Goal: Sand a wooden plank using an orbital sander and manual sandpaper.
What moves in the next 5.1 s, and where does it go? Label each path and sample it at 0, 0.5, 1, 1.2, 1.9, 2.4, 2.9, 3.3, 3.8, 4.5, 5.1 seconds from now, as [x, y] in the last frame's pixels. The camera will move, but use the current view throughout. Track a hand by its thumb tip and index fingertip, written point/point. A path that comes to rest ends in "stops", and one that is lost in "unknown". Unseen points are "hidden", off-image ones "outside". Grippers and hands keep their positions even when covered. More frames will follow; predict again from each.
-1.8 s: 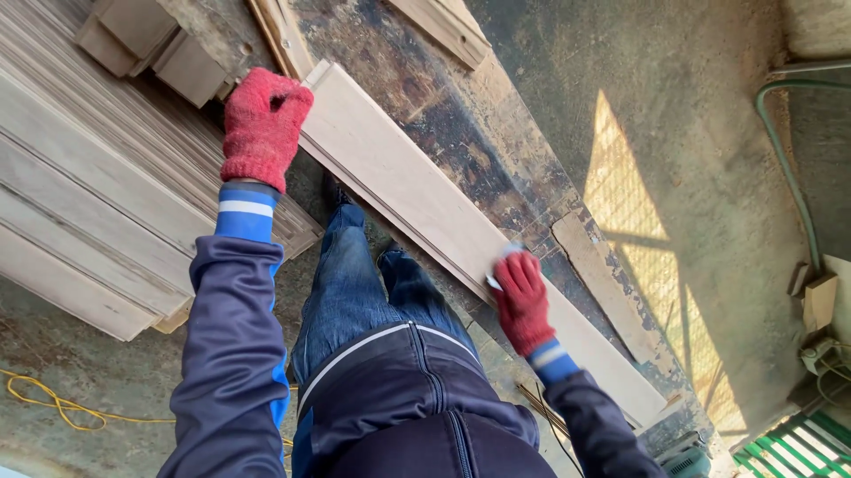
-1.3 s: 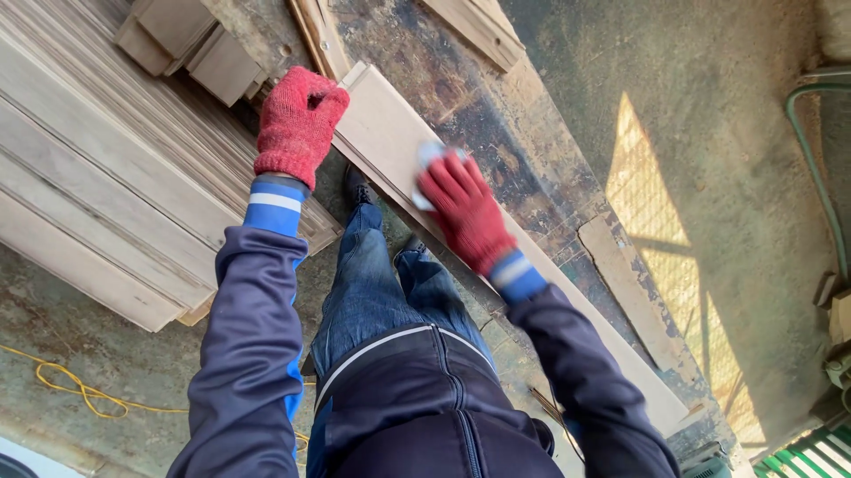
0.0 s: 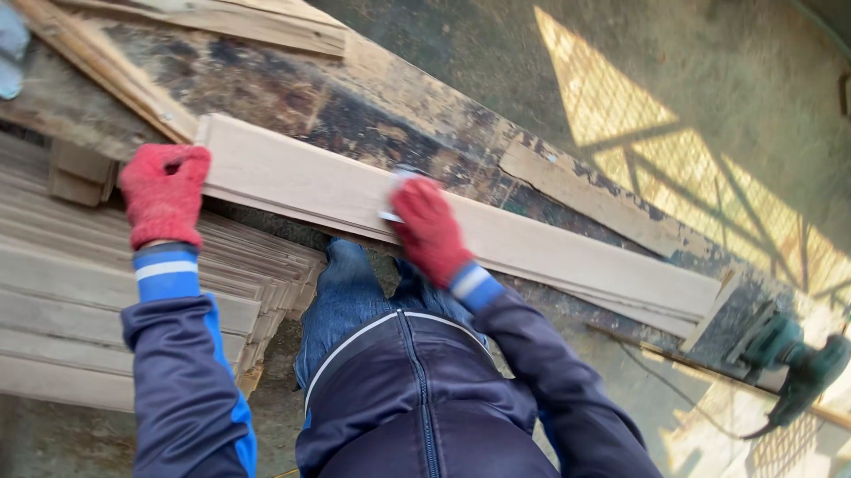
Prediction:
long pale grooved wooden plank: [455, 226] [440, 232] [447, 228] [442, 229] [440, 227] [440, 228] [437, 227] [433, 224] [452, 230] [463, 219] [463, 219]
small folded sandpaper piece: [403, 194] [589, 268] [480, 235] [543, 260] [520, 236] [555, 265] [501, 243] [568, 263] [639, 287] [415, 280] [371, 240]
left hand: [201, 157]/[193, 152] [200, 159]/[195, 157] [377, 154]/[338, 120] [380, 155]/[338, 119] [381, 154]/[336, 112] [382, 157]/[335, 117] [391, 159]/[359, 123] [385, 162]/[352, 128] [384, 163]/[351, 128] [420, 265]/[414, 265] [237, 272]/[232, 257]
right hand: [391, 223]/[390, 194] [570, 286]/[581, 261] [475, 257]/[470, 235] [533, 276]/[530, 257] [517, 261]/[512, 239] [551, 290]/[544, 263] [503, 272]/[498, 243] [551, 278]/[558, 260] [620, 287]/[627, 280] [430, 318]/[421, 309] [355, 254]/[362, 239]

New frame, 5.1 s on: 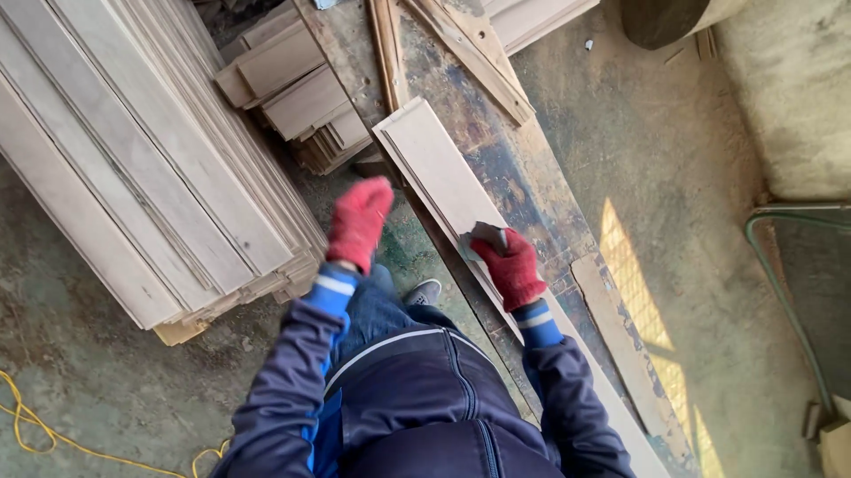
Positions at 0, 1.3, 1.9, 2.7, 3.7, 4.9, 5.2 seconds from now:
long pale grooved wooden plank: [500, 275] [519, 289] [509, 291] [492, 285] [465, 273] stops
small folded sandpaper piece: [481, 240] [420, 164] [439, 193] [490, 259] [546, 334] [581, 386] [551, 350]
left hand: [392, 192]/[389, 183] [393, 99]/[383, 114] [393, 106]/[376, 119] [386, 109]/[374, 109] [541, 211]/[531, 172] [550, 218]/[543, 178] [551, 221]/[548, 181]
right hand: [463, 243]/[474, 237] [409, 155]/[417, 159] [429, 185]/[438, 185] [488, 258]/[492, 248] [549, 336]/[549, 324] [582, 385]/[586, 377] [551, 353]/[561, 344]

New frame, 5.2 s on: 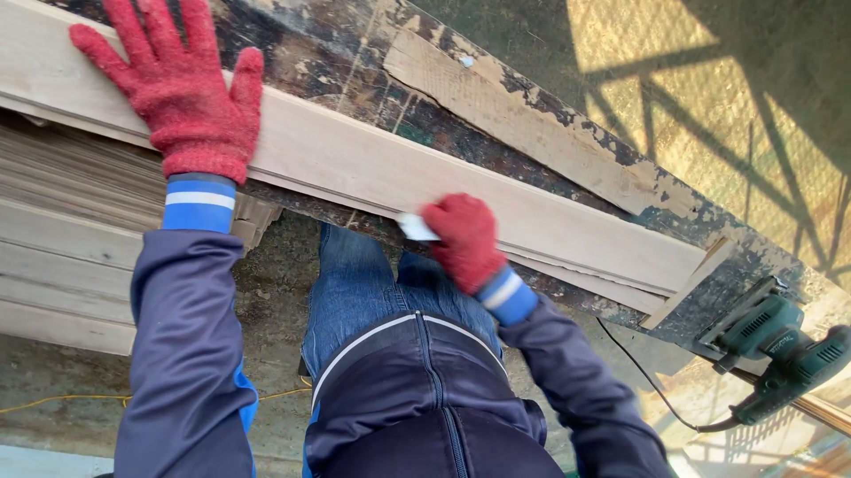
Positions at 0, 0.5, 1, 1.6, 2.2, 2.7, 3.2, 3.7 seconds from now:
long pale grooved wooden plank: [340, 158] [387, 176] [421, 183] [434, 187] [507, 211] [520, 214] [536, 218] [536, 237]
small folded sandpaper piece: [416, 228] [551, 269] [465, 241] [494, 250] [622, 280] [656, 290] [677, 298] [710, 294]
left hand: [259, 52]/outside [279, 56]/outside [505, 161]/[507, 103] [506, 162]/[512, 106] [621, 226]/[634, 191] [620, 227]/[617, 191] [622, 225]/[624, 189] [620, 248]/[628, 198]
right hand: [422, 230]/[425, 214] [561, 268]/[556, 255] [481, 241]/[485, 229] [510, 249]/[513, 243] [630, 280]/[635, 278] [657, 289]/[661, 286] [686, 295]/[683, 293] [725, 300]/[725, 302]

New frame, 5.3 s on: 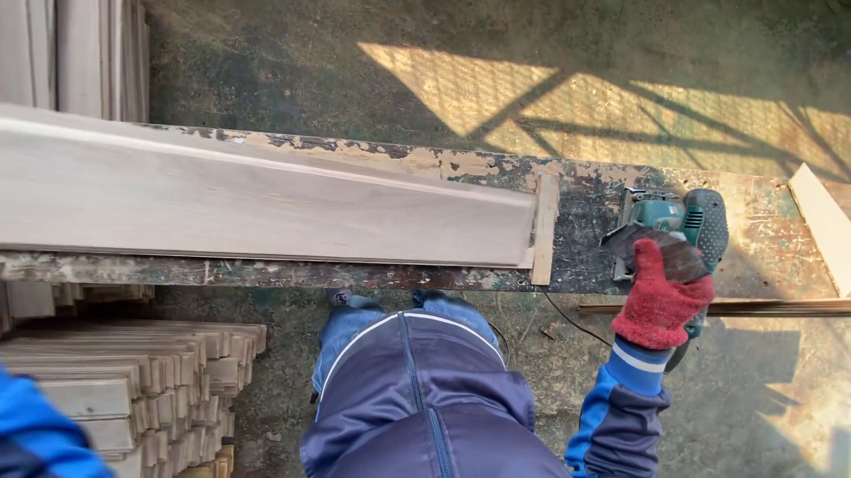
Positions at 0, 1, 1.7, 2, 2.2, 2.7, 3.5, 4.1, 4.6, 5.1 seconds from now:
long pale grooved wooden plank: [226, 202] [249, 261] [136, 252] [88, 249] [81, 247] [70, 245] [66, 246] [74, 246] [89, 245] [99, 247]
small folded sandpaper piece: [652, 250] [392, 240] [96, 290] outside outside outside outside [37, 284] outside outside
left hand: outside/[12, 237] [193, 281]/[202, 305] outside outside outside outside outside outside outside outside
right hand: [643, 244]/[652, 254] [388, 247]/[385, 230] [100, 291]/[92, 283] [1, 296]/outside outside outside [2, 289]/outside [40, 286]/[30, 278] outside outside

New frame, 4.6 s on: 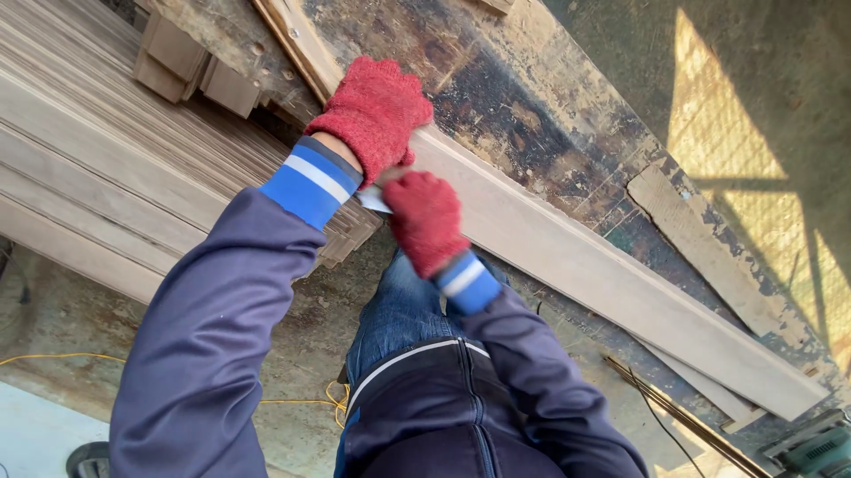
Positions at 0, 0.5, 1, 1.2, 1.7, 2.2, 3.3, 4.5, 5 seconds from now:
long pale grooved wooden plank: [558, 255] [552, 253] [574, 263] [591, 276] [599, 275] [607, 280] [599, 277] [600, 278] [605, 285]
small folded sandpaper piece: [375, 200] [366, 193] [552, 294] [551, 294] [543, 283] [495, 265] [612, 327] [485, 262] [646, 348]
left hand: [403, 150]/[410, 118] [394, 160]/[404, 124] [402, 145]/[419, 109] [518, 166]/[523, 102] [521, 173]/[518, 110] [524, 173]/[531, 115] [601, 217]/[595, 173] [545, 174]/[531, 117] [550, 179]/[538, 121]
right hand: [401, 200]/[396, 192] [378, 193]/[386, 177] [558, 296]/[556, 284] [559, 298]/[557, 285] [542, 283]/[545, 277] [515, 269]/[517, 264] [615, 331]/[615, 319] [502, 260]/[508, 261] [641, 346]/[645, 339]

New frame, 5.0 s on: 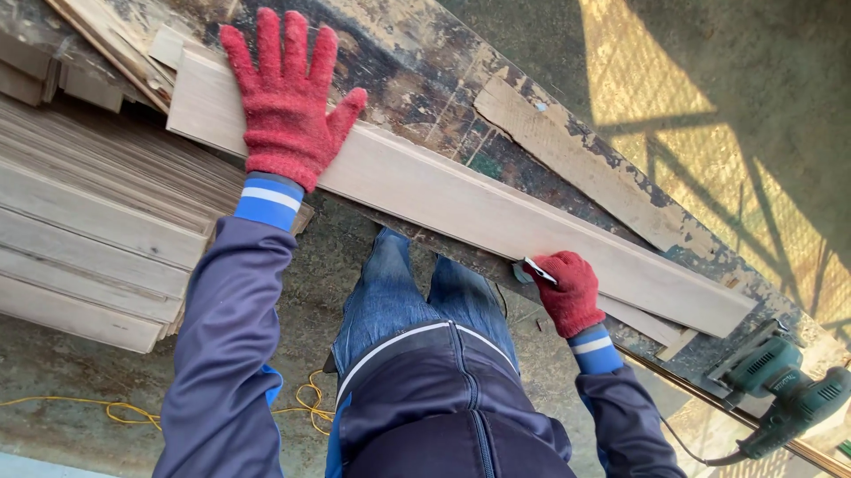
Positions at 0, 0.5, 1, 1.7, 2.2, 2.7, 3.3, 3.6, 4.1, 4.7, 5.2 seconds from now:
long pale grooved wooden plank: [459, 203] [502, 223] [520, 229] [493, 221] [507, 215] [519, 223] [553, 234] [546, 233] [540, 232] [554, 233] [562, 235]
small folded sandpaper piece: [533, 271] [519, 267] [597, 297] [558, 282] [605, 295] [556, 282] [634, 306] [592, 294] [567, 287] [565, 282] [636, 307]
left hand: [365, 91]/[330, 24] [399, 108]/[362, 77] [518, 175]/[490, 134] [508, 172]/[484, 131] [518, 170]/[499, 130] [521, 173]/[507, 131] [602, 202]/[588, 163] [599, 203]/[581, 163] [596, 201]/[581, 164] [602, 202]/[588, 165] [605, 202]/[586, 166]
right hand: [529, 270]/[529, 261] [527, 269]/[528, 266] [602, 296]/[600, 289] [563, 284]/[561, 275] [605, 300]/[605, 286] [565, 285]/[574, 277] [637, 309]/[639, 301] [603, 292]/[605, 288] [584, 289]/[587, 284] [580, 285]/[583, 278] [640, 305]/[644, 302]

